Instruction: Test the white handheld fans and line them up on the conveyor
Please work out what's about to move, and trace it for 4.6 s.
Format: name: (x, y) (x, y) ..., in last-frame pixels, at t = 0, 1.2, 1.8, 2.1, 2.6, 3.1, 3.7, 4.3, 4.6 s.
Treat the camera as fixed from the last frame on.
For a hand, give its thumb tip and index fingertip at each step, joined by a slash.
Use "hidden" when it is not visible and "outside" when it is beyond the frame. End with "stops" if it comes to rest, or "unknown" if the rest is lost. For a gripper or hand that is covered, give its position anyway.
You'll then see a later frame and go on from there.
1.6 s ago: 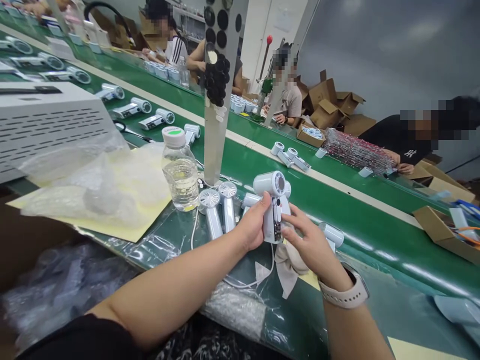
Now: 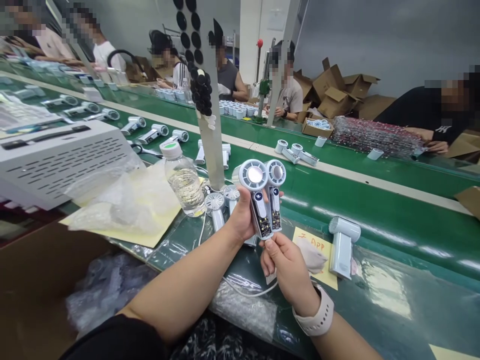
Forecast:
white handheld fan: (257, 195) (250, 189) (275, 196) (279, 199) (278, 198) (276, 199) (280, 201) (279, 201) (281, 206)
white handheld fan: (275, 191) (269, 188) (327, 204) (323, 205) (320, 207) (317, 208) (322, 210) (321, 210) (317, 214)
white charging cable: (257, 294) (265, 290) (260, 278) stops
left hand: (238, 184)/(265, 203) (239, 178)/(263, 190) (290, 209)/(287, 198) (295, 216)/(289, 204) (291, 216)/(288, 199) (289, 218)/(286, 200) (294, 214)/(286, 202) (294, 214)/(281, 200) (282, 198)/(274, 202)
right hand: (266, 233)/(261, 249) (284, 228)/(284, 247) (311, 215)/(311, 209) (310, 217)/(308, 208) (308, 216)/(307, 211) (308, 215)/(306, 215) (312, 213)/(307, 215) (315, 213)/(312, 214) (324, 207)/(305, 208)

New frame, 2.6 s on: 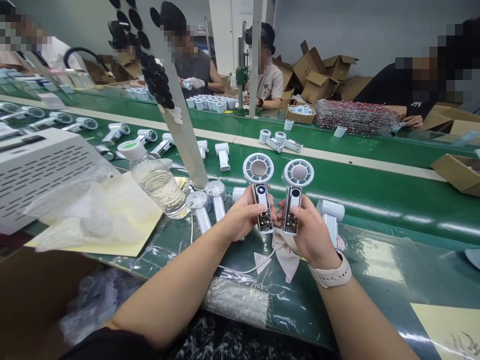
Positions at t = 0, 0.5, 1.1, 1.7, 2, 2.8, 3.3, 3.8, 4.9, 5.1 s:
white handheld fan: (260, 190) (259, 191) (263, 193) (264, 192) (265, 198) (261, 197) (275, 197) (276, 198) (263, 205) (216, 186)
white handheld fan: (295, 193) (294, 195) (296, 195) (298, 196) (294, 201) (302, 208) (308, 204) (308, 205) (305, 208) (399, 302)
left hand: (270, 207)/(269, 190) (270, 209)/(267, 191) (274, 203)/(267, 193) (276, 203)/(264, 192) (262, 189)/(257, 194) (263, 188)/(267, 193) (275, 200)/(272, 193) (271, 203)/(270, 194) (271, 213)/(266, 200) (231, 184)/(242, 184)
right hand: (290, 203)/(289, 199) (289, 203)/(289, 202) (293, 200)/(289, 203) (297, 199)/(295, 201) (304, 192)/(287, 196) (308, 198)/(296, 209) (318, 196)/(306, 194) (311, 197)/(306, 184) (292, 226)/(312, 191) (394, 239)/(384, 232)

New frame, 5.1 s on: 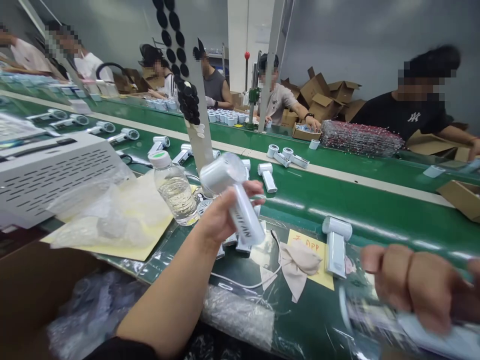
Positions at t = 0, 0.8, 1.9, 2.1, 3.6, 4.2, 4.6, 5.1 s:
white handheld fan: (233, 195) (270, 214) (300, 217) (308, 215) hidden (470, 287) stops
white handheld fan: (413, 322) (330, 219) (324, 217) (337, 221) hidden outside outside hidden
white handheld fan: (245, 168) (245, 168) (245, 168) (245, 168) (256, 178) (258, 212) (247, 195) (240, 198)
white handheld fan: (266, 176) (266, 176) (266, 176) (266, 176) (269, 174) (270, 211) (261, 193) (255, 193)
white charging cable: (253, 286) (253, 286) (253, 286) (253, 286) (253, 286) (253, 286) (249, 299) (246, 300)
left hand: (249, 194)/(256, 195) (279, 207)/(277, 208) (280, 223)/(284, 190) (281, 223)/(269, 178) (283, 221)/(280, 208) (254, 193)/(276, 206) (227, 180)/(259, 189) (220, 186)/(253, 202)
right hand: (405, 258)/(394, 250) (308, 221)/(319, 224) (286, 228)/(308, 193) (259, 242)/(295, 190) (260, 186)/(264, 183) (291, 210)/(283, 212) (258, 245)/(254, 244) (256, 238)/(262, 251)

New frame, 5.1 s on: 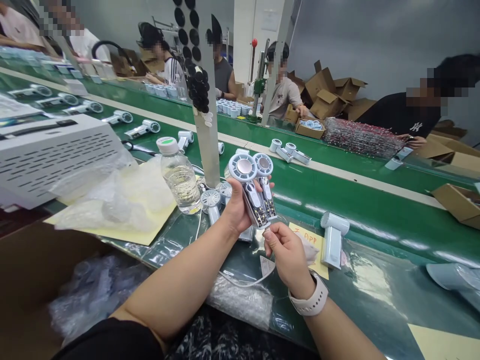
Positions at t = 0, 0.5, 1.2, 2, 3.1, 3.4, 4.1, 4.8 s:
white handheld fan: (248, 189) (251, 191) (247, 193) hidden (270, 193) (269, 194) (270, 196) (272, 213)
white handheld fan: (265, 185) (271, 187) (277, 188) (304, 212) (327, 207) (324, 209) (322, 209) (316, 215)
white charging cable: (249, 285) (252, 293) (254, 287) (256, 269) stops
right hand: (260, 229)/(264, 242) (260, 234)/(259, 247) (273, 223)/(274, 243) (293, 219)/(296, 202) (299, 219)/(299, 211) (303, 214)/(298, 214) (300, 214)/(297, 212) (305, 211)/(292, 200)

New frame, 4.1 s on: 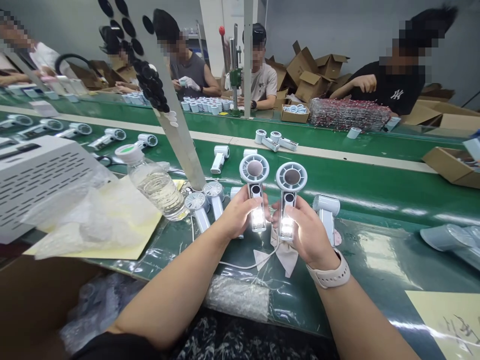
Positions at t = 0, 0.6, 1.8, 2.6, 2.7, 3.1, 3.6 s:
white handheld fan: (255, 190) (260, 207) (266, 215) (257, 201) (255, 199) (257, 193) (261, 200)
white handheld fan: (289, 197) (283, 204) (287, 225) (282, 196) (281, 196) (286, 198) (299, 205)
pale wiping cloth: (286, 255) (286, 255) (304, 209) (279, 212) stops
left hand: (266, 200)/(264, 192) (243, 185)/(266, 210) (256, 194)/(275, 224) (245, 198)/(265, 209) (245, 194)/(265, 204) (254, 190)/(264, 182) (265, 202)/(270, 198)
right hand: (283, 204)/(281, 202) (287, 200)/(276, 191) (297, 204)/(293, 184) (279, 204)/(277, 191) (277, 207)/(273, 193) (289, 202)/(279, 193) (305, 195)/(288, 206)

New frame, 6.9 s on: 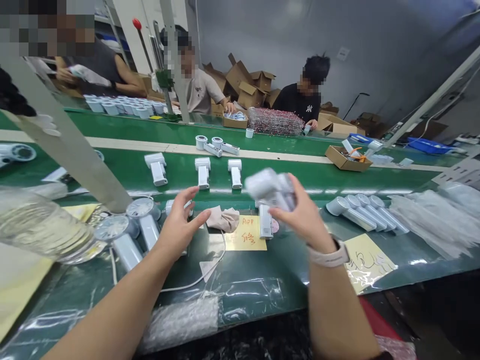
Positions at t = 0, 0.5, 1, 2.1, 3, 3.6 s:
white handheld fan: (264, 187) (318, 209) (313, 217) stops
white handheld fan: (283, 192) (331, 209) (321, 217) stops
white handheld fan: (203, 171) (203, 171) (203, 171) (203, 217) (199, 206) (196, 197)
white handheld fan: (235, 172) (235, 172) hidden (237, 208) (209, 208) (180, 209)
white charging cable: (197, 282) (197, 282) (197, 282) (197, 282) (190, 294) (181, 298)
left hand: (208, 208)/(198, 189) (211, 218)/(211, 207) (213, 225)/(213, 211) (202, 199)/(209, 211) unknown
right hand: (265, 210)/(286, 175) (322, 214)/(329, 201) unknown

